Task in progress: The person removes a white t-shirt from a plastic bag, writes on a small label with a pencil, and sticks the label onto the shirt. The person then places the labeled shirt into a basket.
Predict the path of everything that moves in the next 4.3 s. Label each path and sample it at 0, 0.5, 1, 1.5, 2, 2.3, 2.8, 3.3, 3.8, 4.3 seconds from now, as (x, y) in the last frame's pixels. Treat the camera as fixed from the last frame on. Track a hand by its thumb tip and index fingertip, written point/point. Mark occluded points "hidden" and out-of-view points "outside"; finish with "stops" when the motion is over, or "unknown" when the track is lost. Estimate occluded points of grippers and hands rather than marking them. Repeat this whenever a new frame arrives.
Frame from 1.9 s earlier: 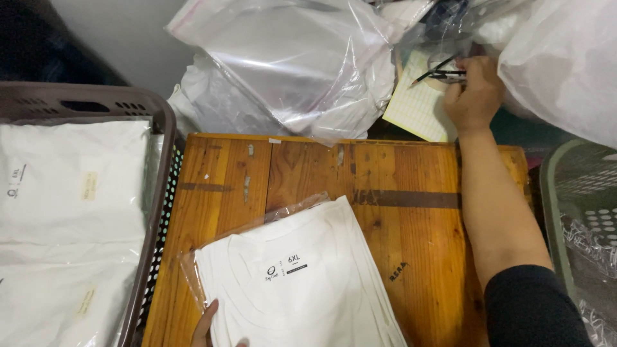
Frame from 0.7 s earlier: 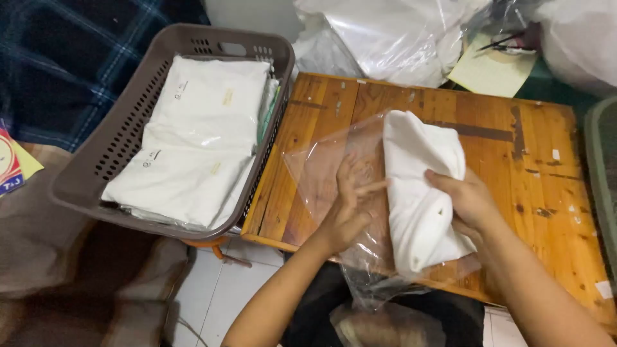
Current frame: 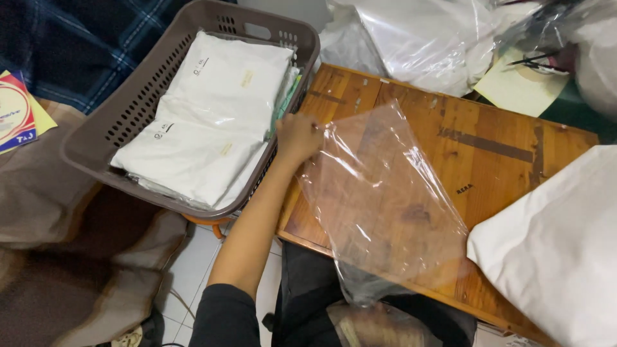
folded white t-shirt: (556, 210) (570, 211) (405, 220) (403, 224) (396, 225) stops
clear plastic bag: (384, 202) (209, 92) (226, 97) stops
left hand: (319, 130)/(314, 127) (145, 120)/(132, 127) (309, 195)/(310, 182) (329, 207)/(328, 196) (401, 185)/(383, 157) (398, 173)/(395, 162) (397, 170)/(407, 159) (404, 171)/(415, 151) (416, 187)/(413, 154) (411, 185)/(410, 153)

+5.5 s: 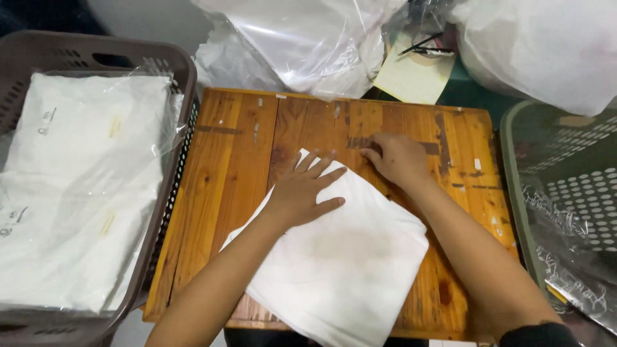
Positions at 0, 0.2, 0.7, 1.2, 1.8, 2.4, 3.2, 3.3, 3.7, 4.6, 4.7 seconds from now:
dark green pencil: (420, 43) (420, 43) (420, 43) (420, 43) (420, 43) (420, 43) (420, 43) (420, 43) (420, 43) (443, 126) (460, 119)
left hand: (345, 200)/(344, 171) (344, 187)/(342, 158) (378, 71)/(374, 73) (374, 84)/(373, 85) (372, 82)/(373, 83) (373, 81)/(373, 81) (372, 74)/(363, 80) (372, 73)/(366, 81) (372, 72)/(364, 80) (380, 72)/(383, 82) (379, 73)/(382, 83)
right hand: (366, 152)/(370, 147) (396, 107)/(400, 107) (390, 78)/(385, 67) (385, 81)/(383, 71) (384, 80)/(381, 75) (389, 69)/(386, 68) (412, 149)/(399, 150) (416, 146)/(404, 154) (424, 62)/(419, 52) (462, 145)/(454, 143) (457, 143)/(453, 133)

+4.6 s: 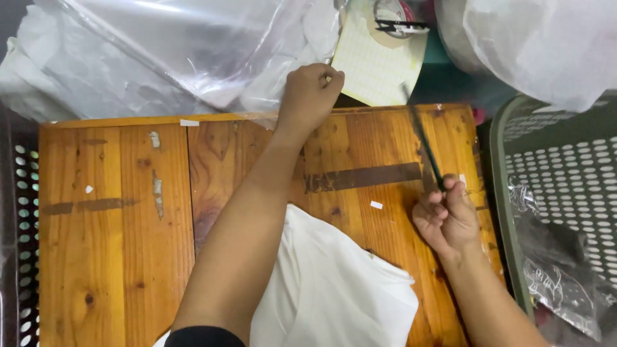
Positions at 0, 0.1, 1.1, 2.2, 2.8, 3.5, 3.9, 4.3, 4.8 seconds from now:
dark green pencil: (425, 143) (449, 137) (465, 222) (448, 225) stops
left hand: (339, 76)/(344, 88) (338, 76)/(342, 91) (342, 75)/(340, 88) (338, 80)/(329, 90) (338, 79)/(325, 88) (339, 79)/(331, 91) (337, 81)/(336, 90) (339, 79)/(333, 92) (339, 79)/(324, 89)
right hand: (458, 185)/(448, 184) (456, 190)/(447, 168) (406, 202)/(391, 212) (386, 199)/(402, 217) stops

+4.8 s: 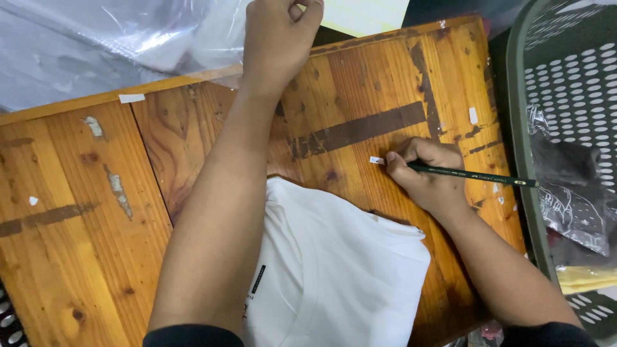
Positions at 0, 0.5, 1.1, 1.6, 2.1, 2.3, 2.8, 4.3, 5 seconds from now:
left hand: (309, 5)/(290, 23) (310, 2)/(295, 26) (314, 1)/(284, 24) (312, 1)/(292, 21) outside/(285, 27) stops

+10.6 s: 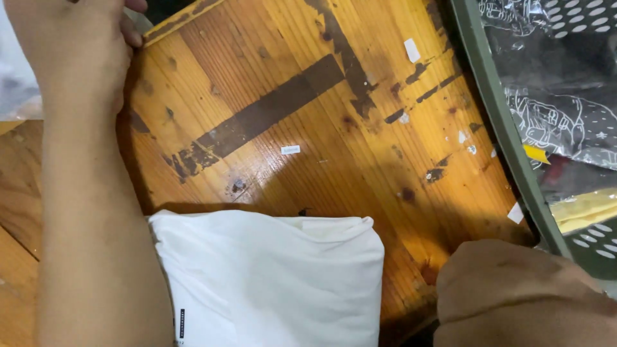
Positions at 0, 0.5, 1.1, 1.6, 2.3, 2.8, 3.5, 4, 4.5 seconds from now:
dark green pencil: hidden (398, 178) (359, 249) stops
left hand: outside/(130, 6) outside outside outside outside/(113, 5) outside/(112, 7) outside/(114, 8) outside/(114, 6) outside/(113, 2)
right hand: outside/(281, 304) (370, 136)/(357, 123) (279, 176)/(268, 168) (283, 165)/(271, 171) (289, 165)/(278, 174) (305, 162)/(279, 178) (319, 163)/(283, 183) (320, 163)/(290, 186) (306, 159)/(284, 181)

